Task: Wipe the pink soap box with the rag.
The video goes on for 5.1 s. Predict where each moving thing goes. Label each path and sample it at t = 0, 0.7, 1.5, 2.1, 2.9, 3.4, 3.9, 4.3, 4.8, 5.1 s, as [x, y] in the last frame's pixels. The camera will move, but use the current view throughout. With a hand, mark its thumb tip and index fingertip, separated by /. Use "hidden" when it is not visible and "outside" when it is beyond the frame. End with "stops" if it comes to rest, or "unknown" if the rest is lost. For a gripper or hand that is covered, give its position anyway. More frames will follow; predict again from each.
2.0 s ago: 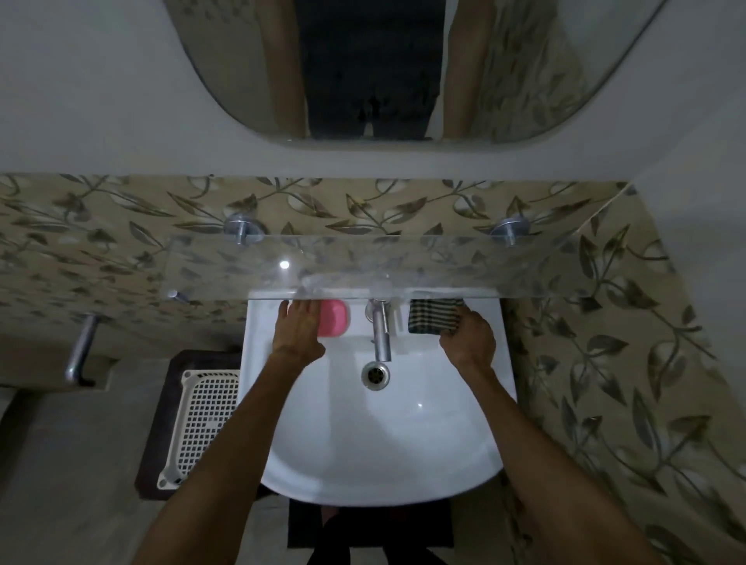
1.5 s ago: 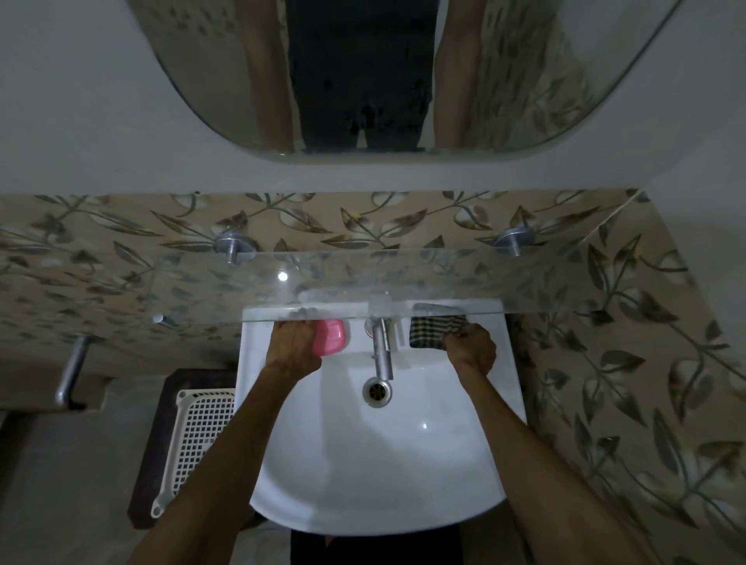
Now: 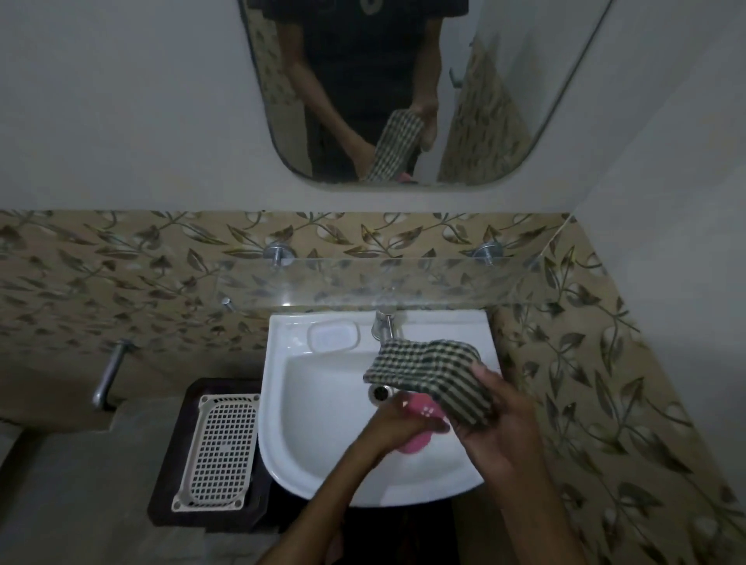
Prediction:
pink soap box: [420, 419] [424, 304] [389, 323] [366, 319] [378, 289] [387, 266] [391, 270] stops
dark checkered rag: [434, 370] [408, 334] [431, 352] [397, 376] [426, 360] [432, 352] [422, 306] [421, 348] [424, 312] [439, 357]
left hand: [447, 425]/[426, 405] [431, 349]/[418, 342] [414, 356]/[373, 295] [366, 314]/[374, 273] [368, 292]/[387, 263] [377, 260]/[399, 233] [377, 264]/[400, 238] [377, 263]/[403, 237] [380, 277]/[403, 252] [374, 276]/[401, 250]
right hand: [469, 368]/[446, 355] [396, 343]/[406, 319] [451, 313]/[434, 307] [405, 308]/[400, 306] [405, 300]/[403, 286] [409, 289]/[403, 268] [403, 293]/[398, 273] [422, 277]/[421, 258] [415, 296]/[405, 280] [420, 290]/[410, 271]

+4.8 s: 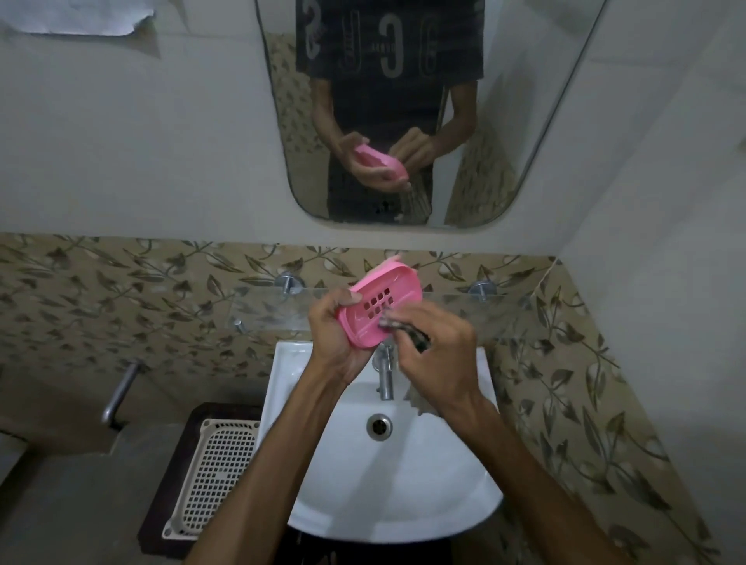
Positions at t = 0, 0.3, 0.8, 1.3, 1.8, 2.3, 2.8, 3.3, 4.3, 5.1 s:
dark checkered rag: [411, 335] [423, 377] [420, 374] [406, 390] [391, 396] [421, 330] [414, 394] [419, 383] [405, 354] [410, 396]
left hand: [371, 301]/[394, 281] [368, 301]/[393, 280] [370, 300]/[391, 278] [369, 307]/[389, 287] [372, 300]/[387, 267] [370, 315]/[400, 282] [375, 282]/[399, 289] [370, 287]/[397, 286] [368, 297]/[395, 287] [372, 284]/[407, 292]
right hand: [404, 321]/[395, 306] [409, 316]/[401, 299] [412, 308]/[405, 292] [403, 320]/[396, 304] [384, 333]/[382, 311] [405, 325]/[400, 307] [398, 326]/[394, 310] [398, 325]/[389, 311] [392, 346]/[384, 326] [404, 332]/[406, 317]

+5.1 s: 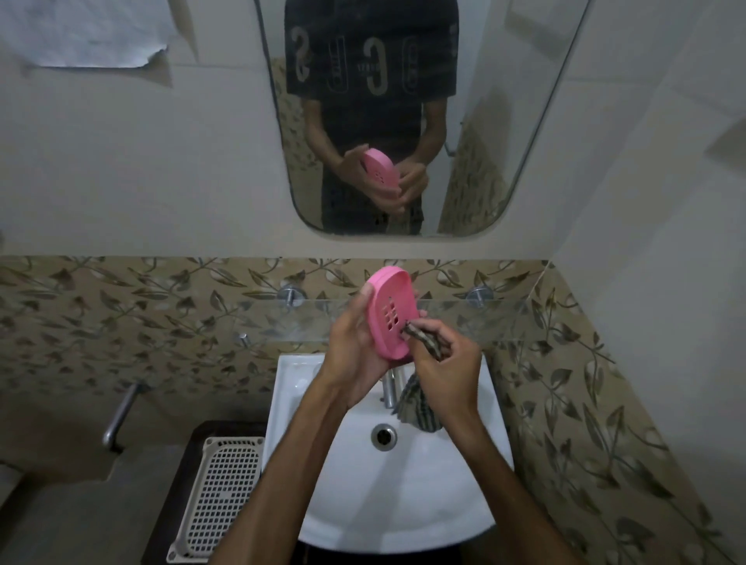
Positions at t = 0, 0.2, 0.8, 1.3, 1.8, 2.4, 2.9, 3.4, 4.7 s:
pink soap box: [392, 312] [382, 319] [374, 317] [384, 318] [385, 319] [382, 320] [379, 319] [387, 323] [394, 326]
dark checkered rag: [417, 398] [424, 340] [414, 351] [434, 396] [432, 402] [418, 399] [414, 355] [431, 405] [434, 406]
left hand: [376, 292]/[409, 299] [373, 292]/[410, 302] [358, 294]/[399, 298] [374, 295]/[404, 298] [368, 304]/[399, 300] [364, 306]/[400, 300] [361, 303]/[399, 299] [370, 310]/[401, 295] [391, 314]/[415, 298]
right hand: [408, 337]/[410, 322] [409, 339]/[405, 320] [405, 344]/[392, 332] [418, 338]/[405, 325] [416, 340]/[404, 325] [410, 338]/[395, 322] [409, 345]/[395, 331] [412, 345]/[406, 329] [414, 334]/[413, 322]

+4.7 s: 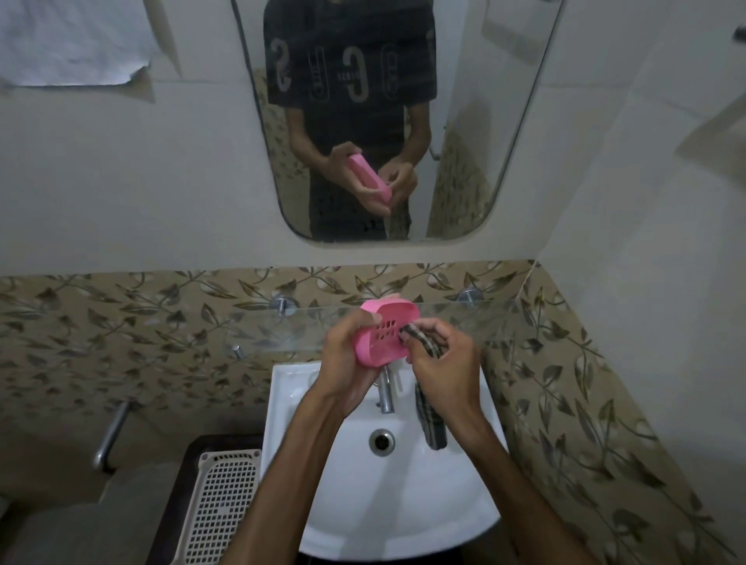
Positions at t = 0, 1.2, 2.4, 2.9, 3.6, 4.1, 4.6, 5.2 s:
pink soap box: [386, 331] [374, 324] [376, 319] [372, 325] [372, 331] [372, 334] [374, 339] [386, 346]
dark checkered rag: [429, 408] [404, 350] [402, 349] [400, 351] [392, 364] [400, 346] [418, 416] [408, 403]
left hand: [383, 319]/[406, 302] [357, 307]/[385, 289] [365, 304]/[386, 285] [357, 316]/[383, 294] [363, 322]/[378, 300] [365, 324]/[385, 297] [360, 329]/[385, 306] [375, 351]/[400, 318]
right hand: [406, 337]/[404, 326] [389, 342]/[382, 326] [390, 342]/[380, 325] [390, 346]/[380, 331] [382, 355]/[370, 340] [389, 338]/[381, 322] [395, 358]/[380, 344] [406, 348]/[408, 342]

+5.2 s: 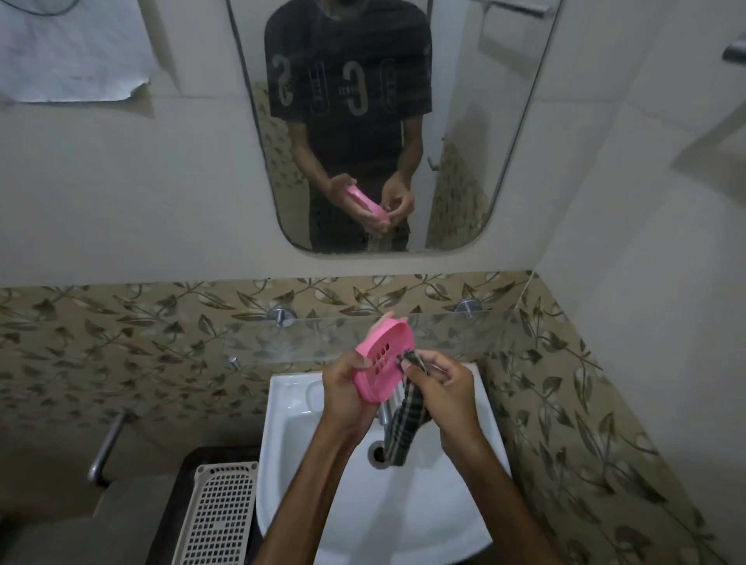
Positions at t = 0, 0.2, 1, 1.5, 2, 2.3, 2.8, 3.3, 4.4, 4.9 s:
pink soap box: [384, 359] [386, 358] [368, 339] [371, 335] [372, 335] [374, 343] [381, 343] [362, 347] [368, 355] [376, 352]
dark checkered rag: [406, 417] [409, 416] [406, 446] [391, 415] [378, 376] [421, 422] [383, 447] [387, 321] [415, 447] [396, 431]
left hand: [373, 364]/[398, 331] [382, 372]/[397, 314] [358, 358]/[382, 332] [365, 349]/[386, 328] [358, 321]/[381, 325] [361, 321]/[385, 320] [366, 330]/[390, 338] [350, 327]/[374, 318] [359, 341]/[377, 338] [369, 326]/[392, 325]
right hand: [404, 360]/[406, 355] [405, 353]/[408, 345] [378, 372]/[366, 360] [376, 372]/[364, 357] [366, 375]/[351, 363] [387, 364]/[375, 353] [369, 377]/[357, 364] [387, 321]/[378, 308] [382, 363]/[381, 353] [376, 365]/[372, 347]

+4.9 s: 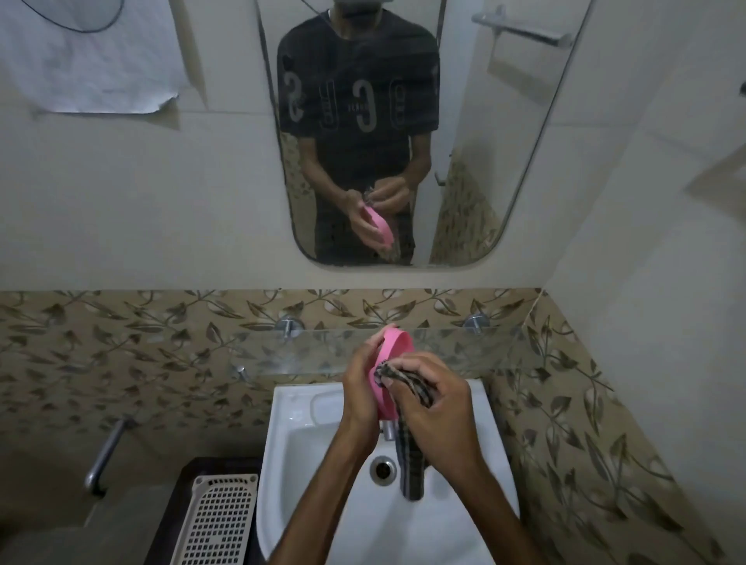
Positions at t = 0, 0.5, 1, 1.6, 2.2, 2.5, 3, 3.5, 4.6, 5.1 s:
pink soap box: [388, 367] [396, 356] [389, 373] [397, 377] [384, 365] [380, 376] [387, 370] [391, 375] [403, 364] [401, 355]
dark checkered rag: [409, 448] [416, 384] [413, 422] [423, 415] [421, 417] [421, 422] [418, 416] [432, 417] [436, 399] [437, 386]
left hand: [383, 341]/[404, 340] [407, 386]/[403, 326] [395, 393]/[405, 333] [402, 395]/[414, 341] [404, 366]/[419, 342] [395, 366]/[411, 364] [390, 370]/[408, 355] [401, 401]/[411, 359] [401, 383]/[425, 348] [403, 382]/[413, 331]
right hand: [389, 380]/[385, 362] [391, 382]/[381, 363] [398, 364]/[389, 348] [416, 346]/[408, 342] [392, 354]/[389, 342] [389, 365]/[383, 350] [407, 344]/[403, 340] [407, 348]/[406, 344] [427, 338]/[421, 325] [424, 322]/[422, 323]

